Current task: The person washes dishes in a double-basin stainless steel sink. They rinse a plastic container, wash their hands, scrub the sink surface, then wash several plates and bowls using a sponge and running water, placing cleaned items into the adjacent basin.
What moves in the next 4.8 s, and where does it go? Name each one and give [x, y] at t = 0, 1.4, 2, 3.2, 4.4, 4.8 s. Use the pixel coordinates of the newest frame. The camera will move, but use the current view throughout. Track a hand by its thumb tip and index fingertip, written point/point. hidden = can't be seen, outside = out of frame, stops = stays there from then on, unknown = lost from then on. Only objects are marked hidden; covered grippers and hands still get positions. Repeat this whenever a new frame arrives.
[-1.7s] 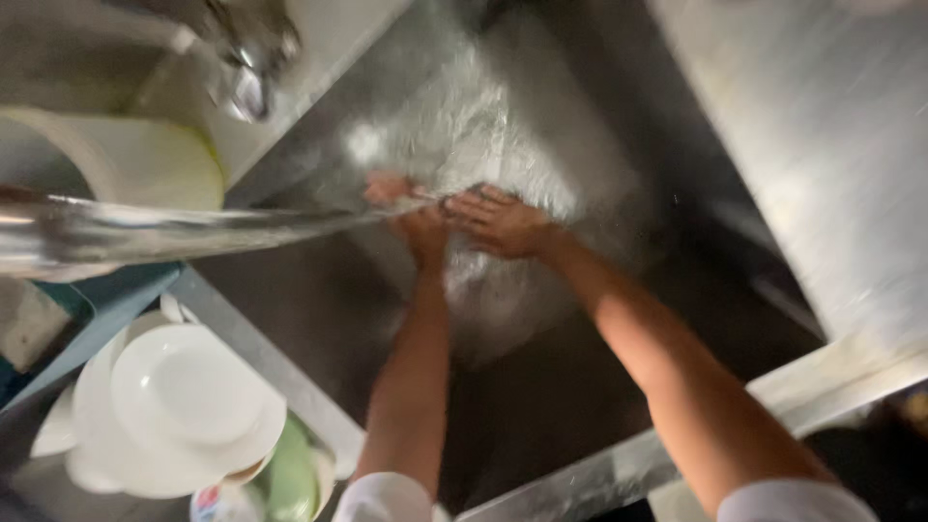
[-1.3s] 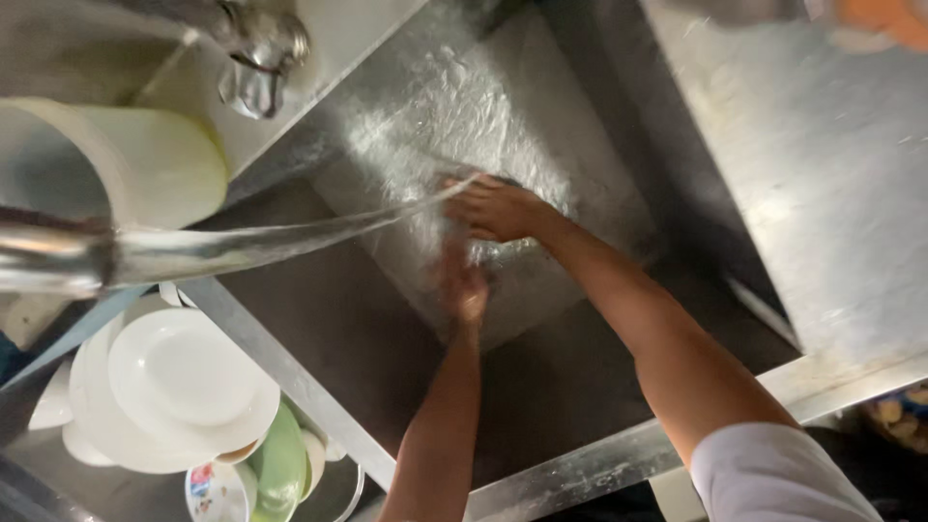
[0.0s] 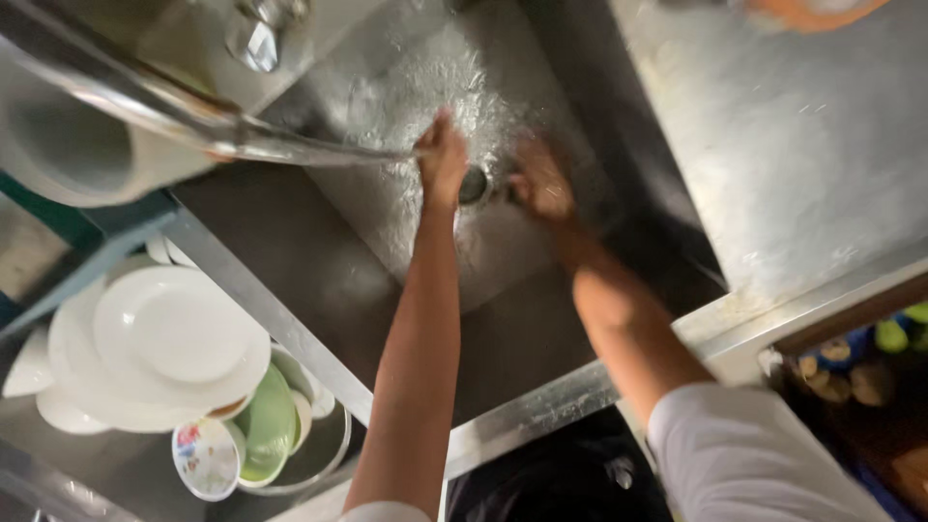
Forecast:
left hand: [448, 126]/[457, 153] [457, 134]/[469, 141] [488, 285]/[458, 254] [431, 158]/[432, 162] [344, 97]/[304, 80] [287, 353]/[267, 342]
right hand: [553, 202]/[581, 178] [494, 158]/[497, 162] [447, 155]/[454, 117] [389, 190]/[386, 184] [409, 201]/[405, 192] [493, 357]/[500, 331]

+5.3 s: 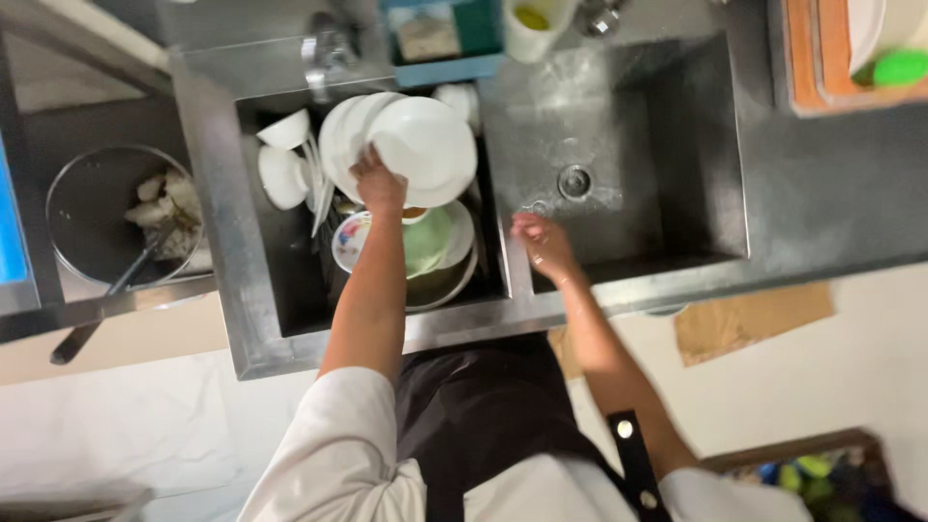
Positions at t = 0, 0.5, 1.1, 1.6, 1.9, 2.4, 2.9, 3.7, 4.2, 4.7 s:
small white plate: [420, 145] [440, 174] [425, 223] [442, 234] [452, 248] [464, 252] [379, 189] [399, 178] [419, 194] [400, 173]
soapy green sponge: [476, 26] [476, 26] [501, 20] [467, 28] [462, 24] [454, 18] [445, 12] [394, 104] [396, 159] [350, 182]
left hand: [404, 179]/[371, 144] [418, 171]/[412, 171] [384, 216]/[397, 221] [408, 217]/[417, 228] [429, 226]/[432, 246] [443, 223]/[447, 242] [341, 206]/[359, 209] [355, 189]/[373, 185] [372, 191]/[391, 181] [342, 173]/[368, 173]
right hand: [511, 234]/[512, 223] [459, 212]/[459, 200] [501, 47]/[506, 13] [456, 43]/[479, 12] [450, 33]/[476, 24] [436, 42]/[457, 35] [444, 38]/[466, 2] [416, 95]/[425, 83] [397, 185]/[411, 161] [381, 193]/[373, 164]

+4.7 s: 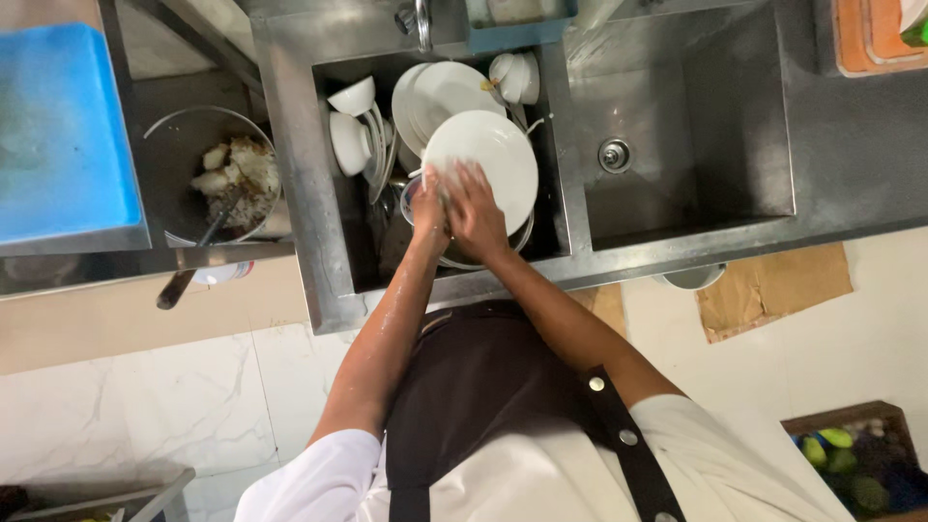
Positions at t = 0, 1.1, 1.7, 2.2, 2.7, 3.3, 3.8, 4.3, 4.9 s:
small white plate: [480, 173] [500, 163] [463, 174] [480, 200] [459, 185] [448, 133] [476, 77] [471, 143] [516, 152]
soapy green sponge: [458, 183] [458, 150] [513, 171] [529, 180] [537, 172] [513, 202] [539, 149] [557, 176] [571, 186]
left hand: [424, 172]/[443, 172] [427, 160]/[444, 169] [411, 176]/[422, 174] [435, 185]/[442, 186] [406, 176]/[407, 170] [419, 161]/[409, 152] [438, 123]/[425, 108] [434, 140]/[424, 131] [466, 165]/[455, 164]
right hand: [466, 192]/[461, 164] [470, 181]/[463, 148] [490, 191]/[484, 159] [496, 185]/[512, 154] [522, 189]/[534, 165] [498, 170]/[502, 135] [502, 145]/[503, 126] [522, 156]/[505, 141] [549, 174]/[564, 155]

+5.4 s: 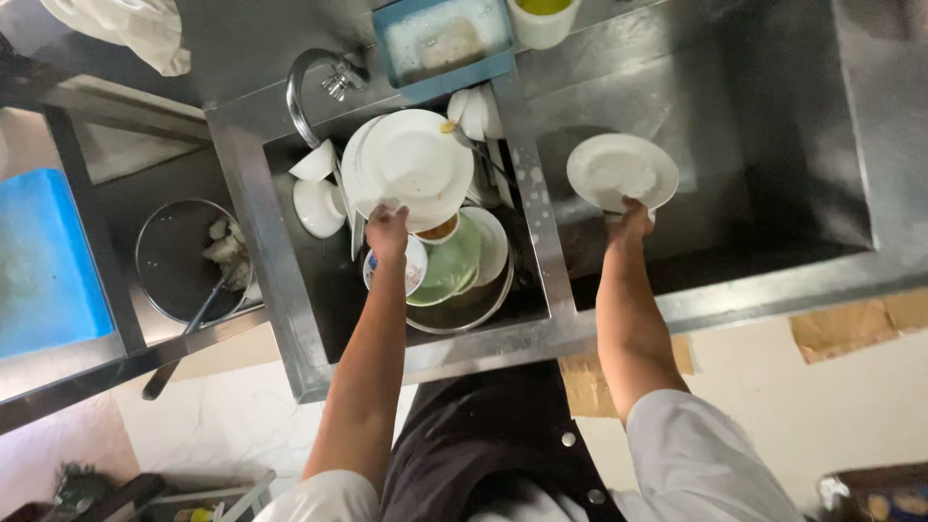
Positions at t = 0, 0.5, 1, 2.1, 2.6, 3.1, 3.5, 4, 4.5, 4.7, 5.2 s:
small white plate: [622, 173] [607, 156] [591, 197] stops
white dinner plate: [415, 162] [436, 162] [399, 258] [384, 352] [401, 341] [413, 365] [360, 434] [382, 436] [384, 432] [369, 365] [390, 366]
soapy green sponge: [626, 218] [606, 212] [493, 223] [450, 318] [481, 238] [430, 266] [463, 230] [497, 233] [448, 260] [492, 224] [422, 254]
left hand: [407, 210]/[387, 207] [408, 183]/[401, 185] [373, 244]/[385, 233] [400, 285]/[429, 266] [404, 266]/[421, 247] [423, 274]/[423, 260] [412, 300]/[408, 280] [432, 309]/[426, 295] [437, 311]/[432, 292] [398, 286]/[409, 267] [383, 281]/[416, 255]
right hand: [625, 196]/[639, 192] [620, 181]/[612, 180] [487, 220]/[490, 206] [417, 311]/[419, 279] [454, 261]/[452, 237] [428, 281]/[427, 257] [447, 226]/[449, 223] [467, 233]/[471, 231] [439, 255]/[448, 244] [462, 219]/[472, 223] [425, 275]/[425, 248]

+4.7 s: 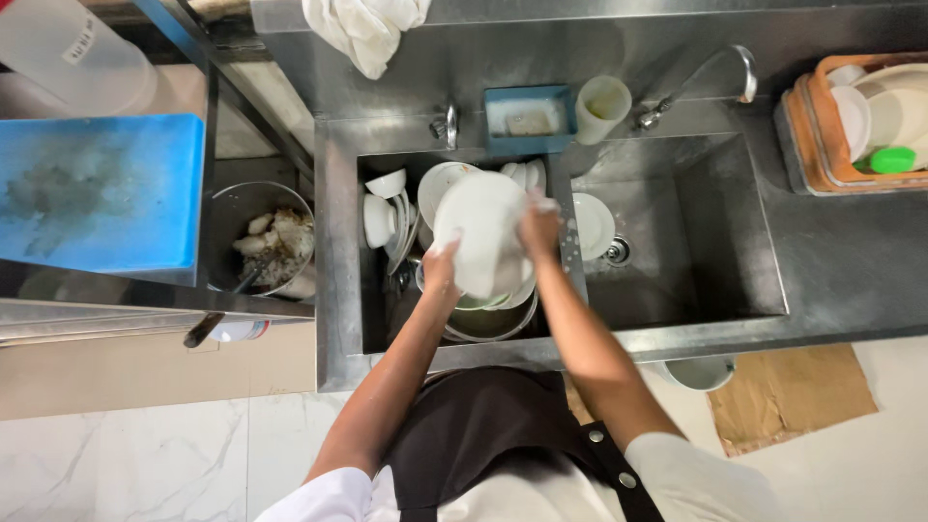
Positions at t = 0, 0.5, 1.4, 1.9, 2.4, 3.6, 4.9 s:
white dinner plate: [481, 235] [510, 222] [536, 235] [507, 180] [507, 154] [611, 214] [605, 211]
white dinner plate: [444, 186] [444, 186] [444, 186] hidden hidden [434, 190] [479, 213]
soapy green sponge: [538, 209] [492, 208] [520, 243] [535, 262] [553, 233] [587, 258] [477, 227]
left hand: [457, 237]/[464, 229] [457, 221]/[478, 215] [493, 224]/[487, 219] [474, 212]/[456, 200] [466, 172]/[457, 163] [426, 212]/[424, 212] [443, 204]/[461, 204]
right hand: [518, 198]/[519, 208] [489, 224]/[495, 205] [532, 223]/[534, 205] [520, 235]/[525, 220] [531, 213]/[527, 192] [602, 234]/[603, 240] [471, 228]/[471, 206]

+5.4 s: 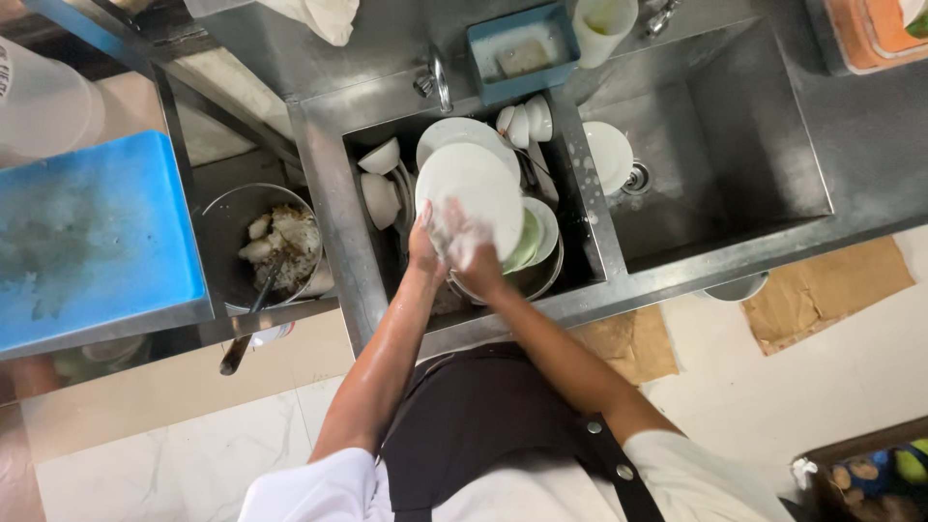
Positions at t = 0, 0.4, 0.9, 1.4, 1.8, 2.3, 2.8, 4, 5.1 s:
white dinner plate: [468, 202] [472, 197] [496, 245] [498, 251] [499, 242] [512, 224] [491, 261] [516, 199] [473, 159]
soapy green sponge: [464, 238] [478, 243] [516, 183] [498, 197] [529, 173] [555, 156] [487, 192] [493, 177] [542, 233]
left hand: [431, 202]/[451, 193] [427, 201]/[436, 191] [479, 233]/[474, 220] [491, 231]/[488, 216] [494, 224]/[488, 212] [494, 218]/[487, 206] [482, 233]/[475, 223] [459, 212]/[476, 203] [443, 198]/[422, 192]
right hand: [465, 221]/[469, 202] [474, 223]/[484, 207] [488, 194]/[497, 170] [501, 183]/[515, 169] [520, 168]/[527, 159] [528, 152]/[541, 148] [513, 172]/[523, 162] [491, 198]/[493, 170] [512, 220]/[515, 195]

